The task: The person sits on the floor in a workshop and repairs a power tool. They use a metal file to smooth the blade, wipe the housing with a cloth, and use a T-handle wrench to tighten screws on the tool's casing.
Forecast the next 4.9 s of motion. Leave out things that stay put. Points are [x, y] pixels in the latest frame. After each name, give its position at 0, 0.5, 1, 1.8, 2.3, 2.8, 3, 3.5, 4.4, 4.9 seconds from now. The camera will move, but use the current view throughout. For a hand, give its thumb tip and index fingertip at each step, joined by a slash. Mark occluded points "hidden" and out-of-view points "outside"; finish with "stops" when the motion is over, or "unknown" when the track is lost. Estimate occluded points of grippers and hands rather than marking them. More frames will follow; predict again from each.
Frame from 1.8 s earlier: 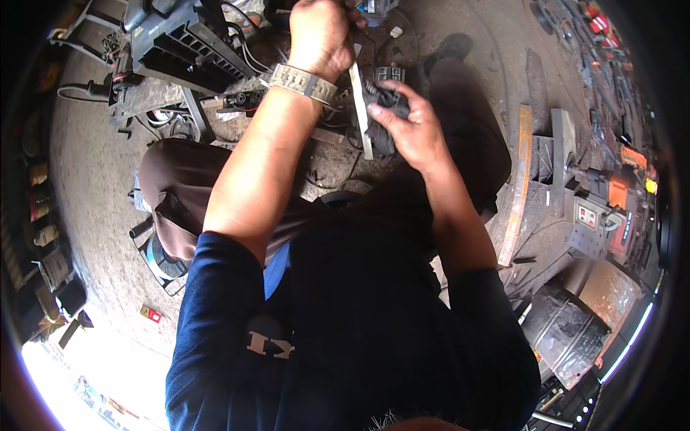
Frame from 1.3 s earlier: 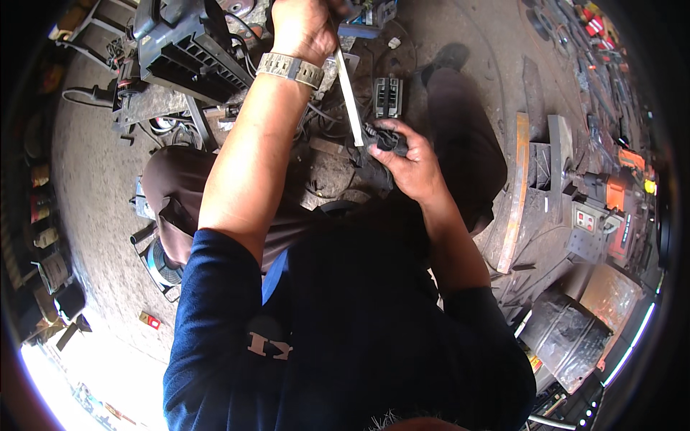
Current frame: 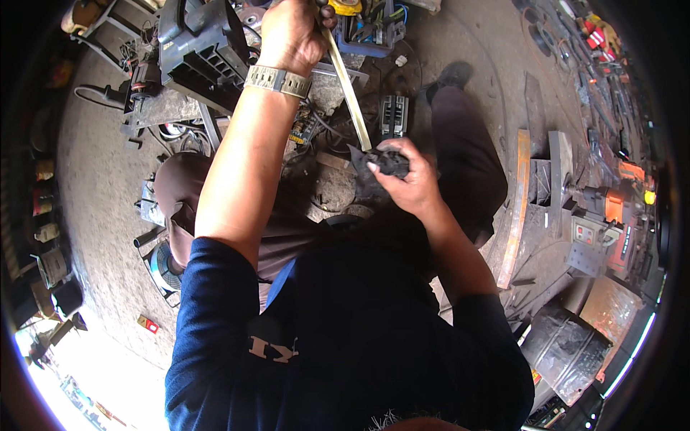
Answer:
long flat metal strip: [347, 88] [353, 72] [345, 77] [343, 85] [349, 75] [335, 45] [365, 58] [388, 80] [323, 53] [325, 41]
dark gray rag: [377, 170] [373, 130] [364, 148] [375, 166] [364, 154] [393, 148] [386, 108] [430, 50] [376, 145] [330, 169]
left hand: outside [334, 0]/[342, 8] outside outside [321, 10]/[333, 14] [342, 89]/[350, 80] [354, 107]/[363, 96] [369, 126]/[371, 112] [322, 85]/[316, 88] [328, 87]/[323, 90]
right hand: [373, 164]/[383, 146] [360, 124]/[372, 106] [360, 143]/[367, 119] [372, 155]/[380, 145] [373, 137]/[380, 127] [403, 125]/[409, 116] [378, 110]/[382, 91] [433, 49]/[433, 30] [382, 119]/[389, 116] [324, 166]/[337, 150]

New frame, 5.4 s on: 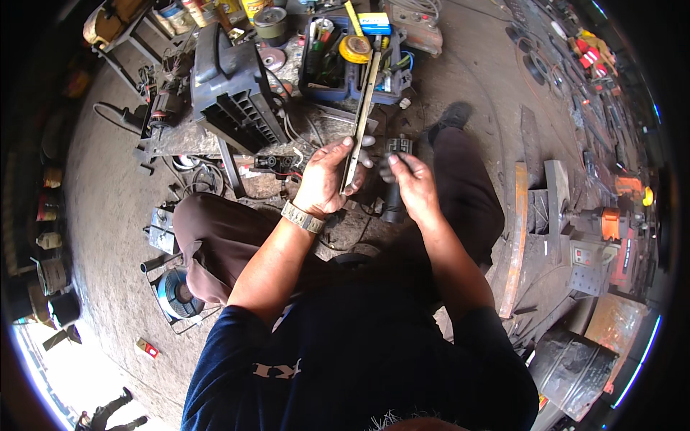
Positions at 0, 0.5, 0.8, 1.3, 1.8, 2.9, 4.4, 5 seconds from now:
long flat metal strip: [363, 116] [421, 130] [387, 148] [375, 143] [379, 161] [381, 158] [380, 135] [338, 121]
left hand: [345, 138]/[368, 141] [380, 170]/[370, 179] [367, 165]/[363, 169] [368, 140]/[373, 133] [366, 140]/[370, 133] [364, 148]/[366, 140] [279, 113]/[307, 106] [299, 142]/[309, 139]
right hand: [389, 159]/[382, 158] [406, 142]/[398, 138] [390, 165]/[395, 149] [382, 175]/[387, 160] [373, 183]/[360, 174] [387, 174]/[390, 162] [445, 158]/[450, 145] [362, 93]/[352, 65]

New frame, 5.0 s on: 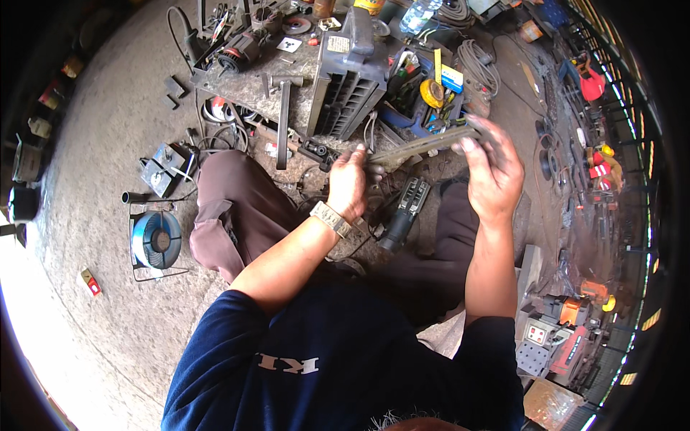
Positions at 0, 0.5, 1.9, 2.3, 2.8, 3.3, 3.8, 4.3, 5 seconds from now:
long flat metal strip: [418, 147] [366, 115] [358, 122] [359, 116] [360, 115] [360, 118] [359, 115] [353, 110] [351, 108]
left hand: [361, 146]/[369, 148] [342, 149]/[339, 142] [339, 145]/[333, 144] [341, 141]/[337, 141] [342, 141]/[341, 140] [339, 142]/[339, 144] [344, 137]/[338, 131] [342, 129]/[338, 125] [343, 127]/[340, 123]
right hand: [466, 139]/[470, 117] [399, 88]/[396, 67] [382, 101]/[382, 87] [381, 96]/[382, 82] [382, 94]/[383, 81] [378, 98]/[380, 88] [375, 101]/[378, 87] [361, 121]/[376, 110] [365, 115]/[369, 109]

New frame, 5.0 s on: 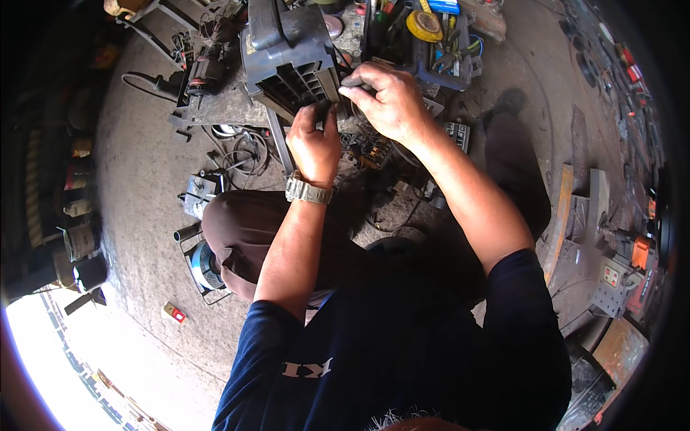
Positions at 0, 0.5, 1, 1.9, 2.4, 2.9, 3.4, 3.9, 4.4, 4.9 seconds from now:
long flat metal strip: [329, 86] [325, 91] [316, 85] [304, 103] [316, 106] [328, 105] [334, 95] [331, 88] stops
wired switch panel with yellow label: [370, 149] [370, 149] [370, 149] [370, 149] [370, 149] [370, 149] [370, 149] [370, 149] [371, 144] [366, 163]
left hand: [333, 109]/[327, 106] [336, 115]/[330, 116] [341, 112]/[333, 116] [351, 114]/[342, 112] [348, 113]/[340, 114] [343, 116]/[337, 117] [344, 111]/[336, 114] [345, 112]/[337, 111] [338, 129]/[332, 127] [336, 121]/[336, 128]
right hand: [344, 90]/[348, 80] [346, 89]/[349, 83] [328, 101]/[354, 71] [331, 79]/[360, 67] [327, 80]/[351, 61] [324, 85]/[341, 55] [322, 78]/[342, 56] [338, 78]/[355, 53] [382, 160]/[381, 158] [387, 177]/[386, 176]

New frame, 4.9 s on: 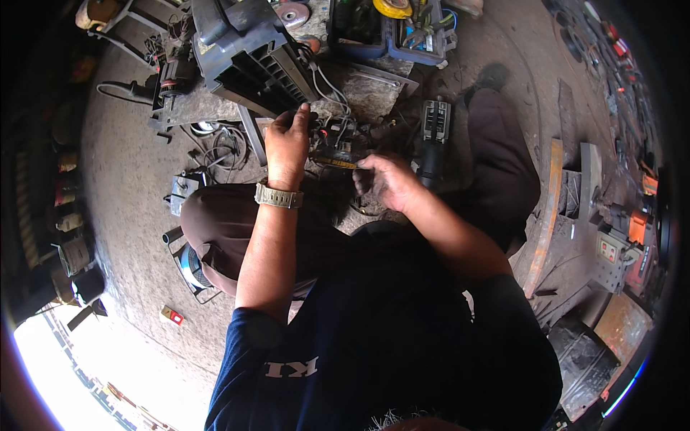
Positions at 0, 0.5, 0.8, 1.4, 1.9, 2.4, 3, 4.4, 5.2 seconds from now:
blue and silver drill motor with toothed rack: [433, 140] [433, 140] [433, 140] [433, 140] [433, 140] [459, 84] [464, 82] [449, 87] [381, 209]
wired switch panel with yellow label: [340, 147] [381, 80] [363, 85] stops
black power cable: hidden [339, 104] [349, 116] [353, 124] stops
left hand: [304, 107]/[306, 114] [343, 113]/[342, 111] [376, 134]/[366, 125] [387, 186]/[384, 165] [393, 186]/[391, 164] [390, 180]/[388, 158] [393, 184]/[395, 164] [400, 185]/[390, 168] [406, 163]/[409, 134]
right hand: [363, 160]/[362, 159] [396, 94]/[393, 95] [403, 103]/[400, 105] [405, 180]/[408, 170] [453, 110]/[457, 117] [448, 112]/[447, 124] [446, 110]/[446, 118] [442, 112]/[439, 120] [535, 135]/[502, 109]

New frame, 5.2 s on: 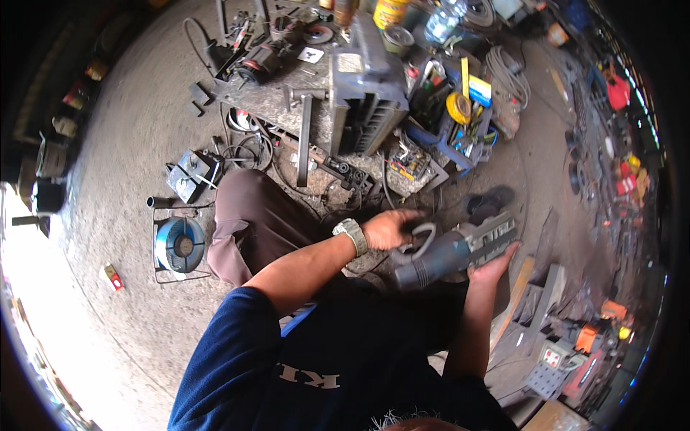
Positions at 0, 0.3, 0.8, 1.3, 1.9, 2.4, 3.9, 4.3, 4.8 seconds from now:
blue and silver drill motor with toothed rack: [458, 251] [437, 262] [468, 261] [445, 267] [456, 264] [513, 298] [457, 263] [453, 268] [437, 259]
left hand: [414, 238]/[425, 216] [423, 252]/[414, 223] [386, 261]/[434, 224] [429, 183]/[460, 200] [421, 178]/[456, 196] [448, 193]/[486, 199] [397, 200]/[427, 202] [402, 205]/[430, 208] [399, 203]/[427, 208]
right hand: [520, 247]/[502, 221] [519, 241]/[498, 218] [539, 208]/[501, 184] [500, 172]/[462, 166] [516, 214]/[492, 188] [510, 358]/[520, 284] [463, 238]/[473, 222] [467, 246]/[473, 237] [482, 237]/[482, 225]

